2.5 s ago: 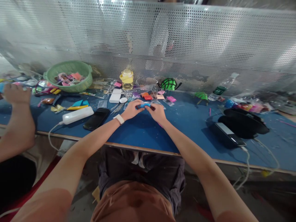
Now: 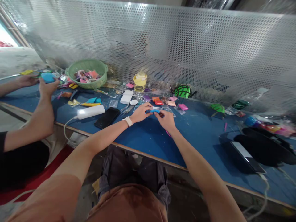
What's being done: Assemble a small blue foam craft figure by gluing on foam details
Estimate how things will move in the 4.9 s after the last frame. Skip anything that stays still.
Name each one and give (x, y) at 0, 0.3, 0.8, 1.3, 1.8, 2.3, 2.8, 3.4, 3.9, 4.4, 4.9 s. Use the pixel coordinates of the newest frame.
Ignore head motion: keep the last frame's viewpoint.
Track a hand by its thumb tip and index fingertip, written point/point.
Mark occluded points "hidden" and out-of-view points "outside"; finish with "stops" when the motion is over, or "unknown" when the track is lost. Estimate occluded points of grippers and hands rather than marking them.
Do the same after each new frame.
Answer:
left hand: (152, 112)/(152, 113) (151, 112)/(151, 112) (151, 112)/(152, 112) (152, 111)/(153, 111) (152, 112)/(154, 111) (152, 112)/(153, 111) (153, 113)/(153, 113) (152, 110)/(154, 108) (153, 108)/(153, 109) (125, 87)/(128, 96) (151, 101)/(146, 104)
right hand: (154, 112)/(158, 117) (154, 111)/(157, 116) (154, 111)/(157, 116) (154, 112)/(155, 111) (156, 112)/(154, 109) (155, 112)/(153, 109) (155, 112)/(152, 110) (158, 111)/(156, 107) (155, 111)/(157, 109) (156, 110)/(160, 108) (157, 109)/(156, 108)

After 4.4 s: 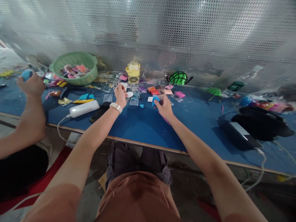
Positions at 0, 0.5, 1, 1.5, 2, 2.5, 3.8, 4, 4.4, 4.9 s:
small blue foam clay packet: (156, 101) (155, 101) (152, 101) (149, 102) (148, 103) (153, 109) stops
round blue foam figure: (26, 75) (26, 75) (26, 75) (26, 75) (26, 75) hidden (96, 86) (100, 82) (156, 91) (173, 97)
left hand: (118, 78)/(123, 88) (147, 91)/(141, 95) (156, 106)/(156, 102) (151, 106)/(152, 102) (117, 80)/(116, 79) (96, 89)/(93, 84) (95, 88)/(91, 84) (99, 83)/(98, 79) (145, 84)/(142, 84) (153, 87)/(150, 85)
right hand: (153, 99)/(156, 98) (154, 98)/(153, 98) (151, 103)/(149, 99) (151, 100)/(153, 100) (152, 100)/(153, 102) (151, 100)/(152, 102) (152, 99)/(154, 101) (152, 99)/(154, 101) (150, 103)/(154, 104) (159, 92)/(159, 93)

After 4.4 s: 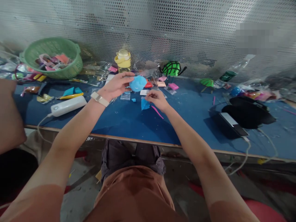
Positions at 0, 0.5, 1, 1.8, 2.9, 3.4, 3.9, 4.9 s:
round blue foam figure: (138, 83) (156, 87) (155, 90) (150, 89) (149, 88) (143, 87) (146, 90) (151, 89)
left hand: (135, 76)/(133, 76) (144, 79)/(142, 77) (146, 88)/(140, 76) (147, 87)/(139, 78) (149, 89)/(142, 81) (141, 81)/(137, 78) (143, 83)/(139, 77) (143, 85)/(143, 82)
right hand: (142, 97)/(147, 98) (151, 84)/(151, 86) (148, 81)/(151, 89) (146, 87)/(150, 84) (147, 88)/(149, 90) (143, 114)/(147, 115) (150, 82)/(151, 89) (156, 82)/(158, 84)

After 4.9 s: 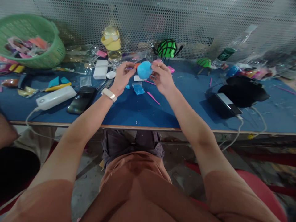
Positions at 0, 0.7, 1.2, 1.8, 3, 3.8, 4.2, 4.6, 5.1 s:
round blue foam figure: (144, 70) (151, 82) (152, 87) stops
small white foam clay packet: (139, 78) (139, 78) (143, 72) (145, 68) (141, 74) (140, 85) (136, 86) (139, 85) (135, 87)
left hand: (136, 69)/(136, 66) (136, 81)/(141, 74) (142, 78)/(142, 72) (139, 67)/(141, 75) (139, 68)/(139, 78) (142, 74)/(139, 77) (143, 72)/(138, 77) (141, 74)/(138, 76) (142, 75)/(139, 78)
right hand: (150, 63)/(153, 67) (150, 85)/(146, 85) (148, 87)/(145, 82) (146, 68)/(149, 67) (140, 73)/(146, 77) (140, 82)/(142, 80) (140, 84)/(137, 81) (139, 80)/(139, 81) (137, 86)/(137, 86)

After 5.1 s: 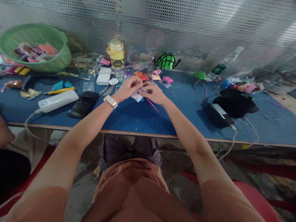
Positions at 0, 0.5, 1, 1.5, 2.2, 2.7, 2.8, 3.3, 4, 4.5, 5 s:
right hand: (138, 94)/(137, 93) (139, 91)/(140, 88) (140, 89)/(142, 89) (141, 90)/(141, 89) (140, 89)/(141, 90) (139, 89)/(140, 91) (139, 92)/(138, 93) (140, 86)/(140, 89) (143, 83)/(140, 92) (143, 84)/(142, 89) (143, 89)/(145, 92)

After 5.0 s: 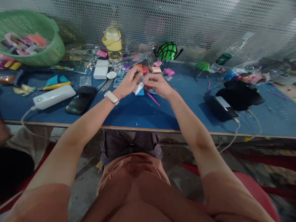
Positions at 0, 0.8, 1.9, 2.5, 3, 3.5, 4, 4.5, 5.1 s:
small white foam clay packet: (139, 88) (139, 89) (138, 88) (137, 89) (145, 74) (144, 76) (144, 89) (140, 90) (142, 92)
left hand: (142, 72)/(141, 76) (144, 74)/(142, 77) (143, 73)/(141, 76) (143, 74)/(141, 77) (147, 81)/(144, 74) (145, 79)/(141, 80) (145, 77)/(139, 80) (147, 78)/(141, 79) (146, 78)/(141, 82)
right hand: (143, 82)/(145, 85) (142, 80)/(144, 86) (141, 79)/(144, 83) (139, 86)/(141, 87) (147, 63)/(145, 77) (145, 66)/(141, 79) (143, 74)/(142, 80) (150, 74)/(143, 84) (150, 75)/(141, 86)

